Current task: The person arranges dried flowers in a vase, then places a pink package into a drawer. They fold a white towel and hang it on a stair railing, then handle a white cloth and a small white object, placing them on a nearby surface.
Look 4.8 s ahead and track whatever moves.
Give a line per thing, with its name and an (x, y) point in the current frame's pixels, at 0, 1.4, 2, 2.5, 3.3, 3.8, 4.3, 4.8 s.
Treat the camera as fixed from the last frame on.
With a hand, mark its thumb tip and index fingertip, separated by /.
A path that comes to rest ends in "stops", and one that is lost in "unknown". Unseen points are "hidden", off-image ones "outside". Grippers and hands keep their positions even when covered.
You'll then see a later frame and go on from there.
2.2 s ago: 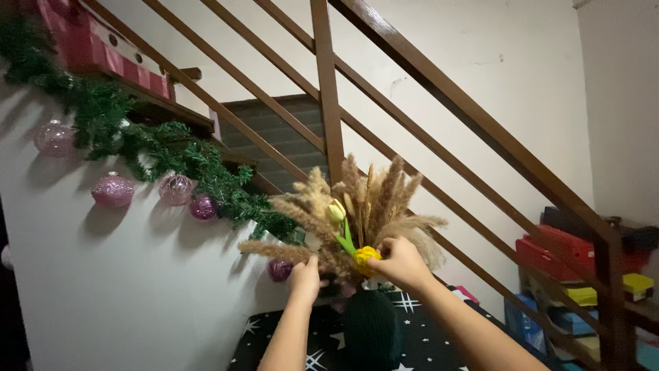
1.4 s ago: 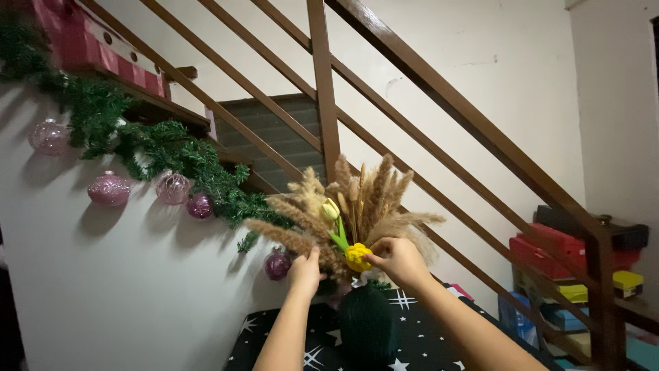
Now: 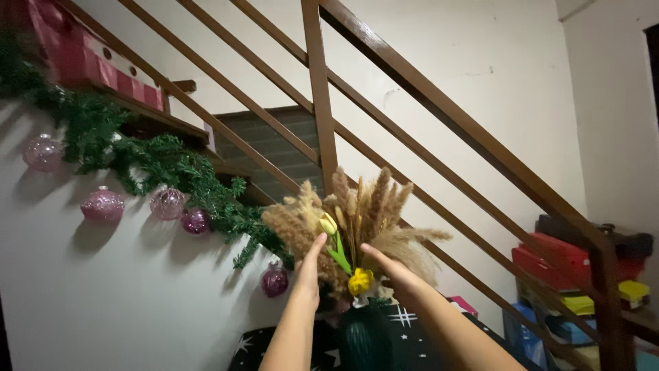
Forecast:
bouquet of dried pampas grass and yellow flowers: (348, 233) (340, 232) (330, 229) stops
left hand: (325, 238)/(317, 241) (303, 248)/(312, 248) (290, 247)/(294, 249) (290, 246)/(298, 246) (289, 243)/(299, 243) (291, 244)/(295, 248) stops
right hand: (367, 247)/(363, 261) (347, 264)/(351, 251) (353, 288)/(340, 266) (334, 290)/(333, 262) (345, 313)/(342, 292) (337, 285)/(337, 248) (336, 271)/(347, 254) (339, 291)/(340, 254)

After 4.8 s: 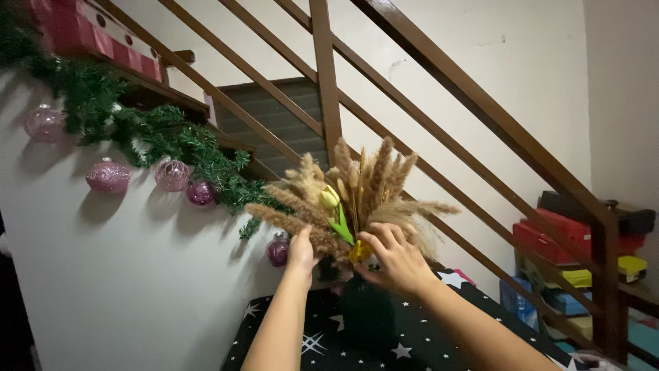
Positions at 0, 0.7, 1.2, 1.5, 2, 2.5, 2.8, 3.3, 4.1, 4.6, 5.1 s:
left hand: (308, 226)/(313, 228) (310, 226)/(319, 226) (310, 225)/(318, 226) (311, 223)/(315, 226) (317, 220)/(309, 232) (315, 211)/(309, 219) (305, 212)/(312, 215) (312, 216)/(310, 225) (345, 258)/(345, 258) (346, 260)/(346, 262) (322, 214)/(297, 229)
right hand: (359, 270)/(360, 235) (372, 269)/(355, 239) (368, 271)/(352, 239) (371, 273)/(370, 248) (385, 241)/(382, 237) (385, 205)/(379, 218) (396, 198)/(388, 207) (390, 215)/(397, 223) (373, 297)/(376, 272) (377, 301)/(377, 271) (428, 217)/(416, 222)

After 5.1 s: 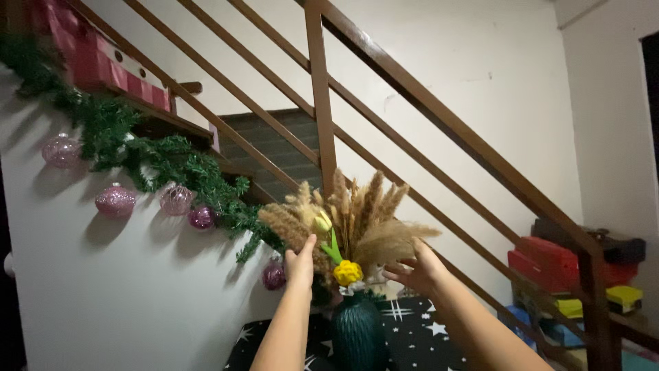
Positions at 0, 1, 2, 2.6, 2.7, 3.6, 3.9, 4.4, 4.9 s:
bouquet of dried pampas grass and yellow flowers: (342, 230) (333, 230) (329, 220) (329, 223) (327, 223) (334, 227) (347, 218) (356, 217) (353, 219)
left hand: (315, 235)/(290, 249) (282, 244)/(281, 250) (342, 277)/(326, 285) (335, 281)/(325, 284) (335, 283)/(325, 288) (325, 285)/(318, 289) (330, 276)/(327, 286) (362, 288)/(359, 279) (364, 283)/(353, 283)
right hand: (414, 237)/(404, 242) (421, 228)/(421, 228) (339, 270)/(335, 248) (337, 270)/(335, 248) (337, 272)/(334, 248) (355, 275)/(338, 250) (404, 274)/(381, 256) (387, 275)/(380, 266) (360, 272)/(354, 251)

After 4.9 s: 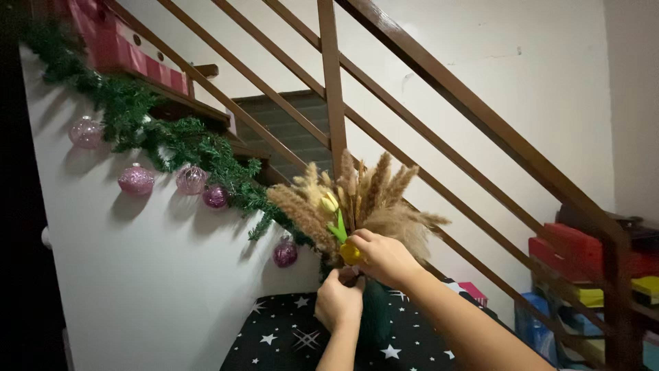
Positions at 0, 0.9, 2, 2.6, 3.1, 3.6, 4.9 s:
bouquet of dried pampas grass and yellow flowers: (349, 211) (346, 212) (340, 216) (343, 218) (362, 234) stops
left hand: (361, 277)/(351, 277) (354, 271)/(341, 279) (342, 275)/(333, 280) (342, 278)/(331, 282) (352, 288)/(341, 292) (403, 320)/(392, 309) outside
right hand: (356, 266)/(351, 244) (353, 267)/(353, 240) (344, 272)/(349, 245) (372, 265)/(369, 239) (484, 308)/(473, 285) (518, 351)/(485, 315) outside

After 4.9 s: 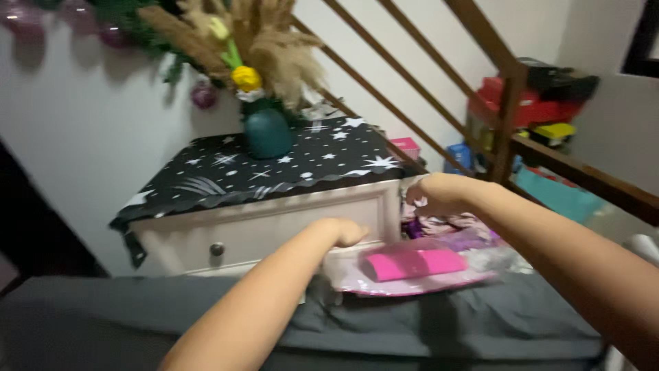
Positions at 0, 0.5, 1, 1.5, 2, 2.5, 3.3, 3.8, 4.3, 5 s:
pink package in clear plastic: (414, 264) (414, 264) (414, 264) (414, 264) (414, 264) (414, 264) (414, 264) (422, 248) (442, 234) (428, 366)
small white paper tag: hidden hidden (309, 236) (358, 189) (414, 143) (486, 188) (461, 215) stops
left hand: (366, 255)/(355, 233) (293, 309)/(296, 297) (313, 247)/(318, 249) (350, 217)/(352, 224) (394, 205)/(396, 209) (449, 253)/(443, 229) (432, 239)/(429, 215) (442, 252)/(426, 228) (429, 178)/(419, 172) (271, 206)/(279, 197)
right hand: (421, 215)/(411, 202) (337, 251)/(326, 240) (312, 239)/(309, 230) (353, 193)/(356, 182) (417, 148)/(412, 144) (486, 188)/(487, 186) (472, 209)/(465, 195) (469, 255)/(461, 257) (440, 128)/(447, 106) (430, 178)/(418, 170)

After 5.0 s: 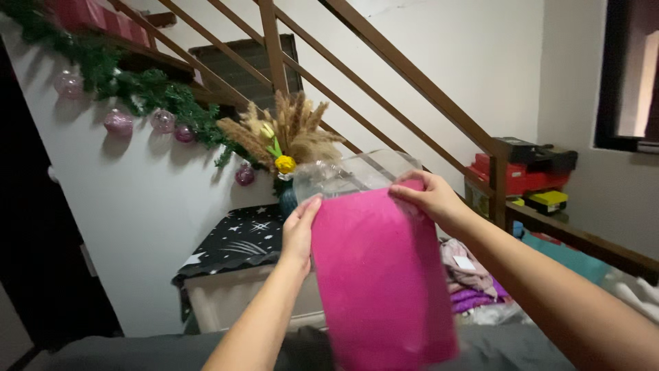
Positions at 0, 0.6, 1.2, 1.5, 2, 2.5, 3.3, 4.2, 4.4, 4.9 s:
pink package in clear plastic: (381, 273) outside hidden hidden hidden hidden hidden hidden hidden hidden
left hand: (316, 204)/(320, 202) (346, 281)/(364, 271) outside unknown
right hand: (394, 192)/(394, 191) (511, 294)/(500, 294) unknown

